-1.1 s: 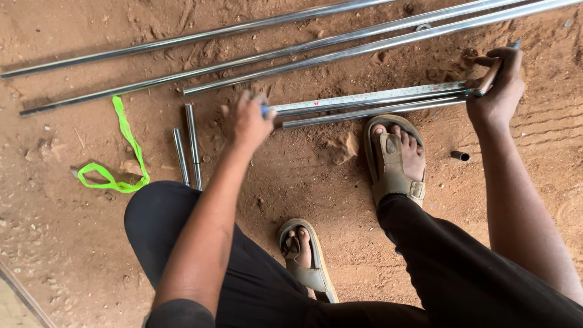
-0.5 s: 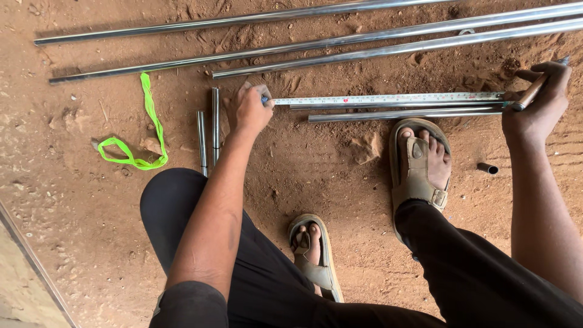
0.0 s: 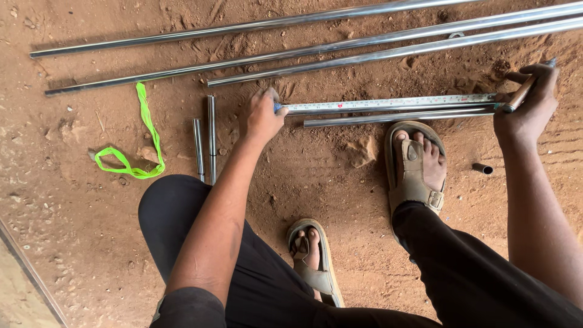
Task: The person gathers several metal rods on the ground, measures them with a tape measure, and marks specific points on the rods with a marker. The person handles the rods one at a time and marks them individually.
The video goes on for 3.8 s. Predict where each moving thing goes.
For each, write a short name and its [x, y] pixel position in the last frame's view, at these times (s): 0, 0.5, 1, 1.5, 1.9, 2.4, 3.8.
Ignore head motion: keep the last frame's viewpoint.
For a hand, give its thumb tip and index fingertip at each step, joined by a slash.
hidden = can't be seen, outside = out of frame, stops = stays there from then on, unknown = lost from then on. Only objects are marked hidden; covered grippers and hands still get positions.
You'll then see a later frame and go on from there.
tape measure with white blade: [381, 103] [385, 103] [387, 102] [393, 103] [400, 101] [399, 102] [397, 105]
marker pen: [527, 88] [527, 88] [530, 88] [540, 92] [569, 130] [497, 125] [455, 97]
left hand: [286, 110]/[277, 101] [293, 113]/[287, 101] [294, 116]/[286, 99] [302, 108]/[299, 105] [301, 107]/[299, 107] [302, 109]/[299, 107] [304, 110]/[294, 108]
right hand: [517, 94]/[526, 65] [518, 92]/[527, 64] [519, 94]/[530, 63] [525, 95]/[543, 65] [562, 105]/[553, 87] [486, 131]/[485, 107] [447, 93]/[443, 76]

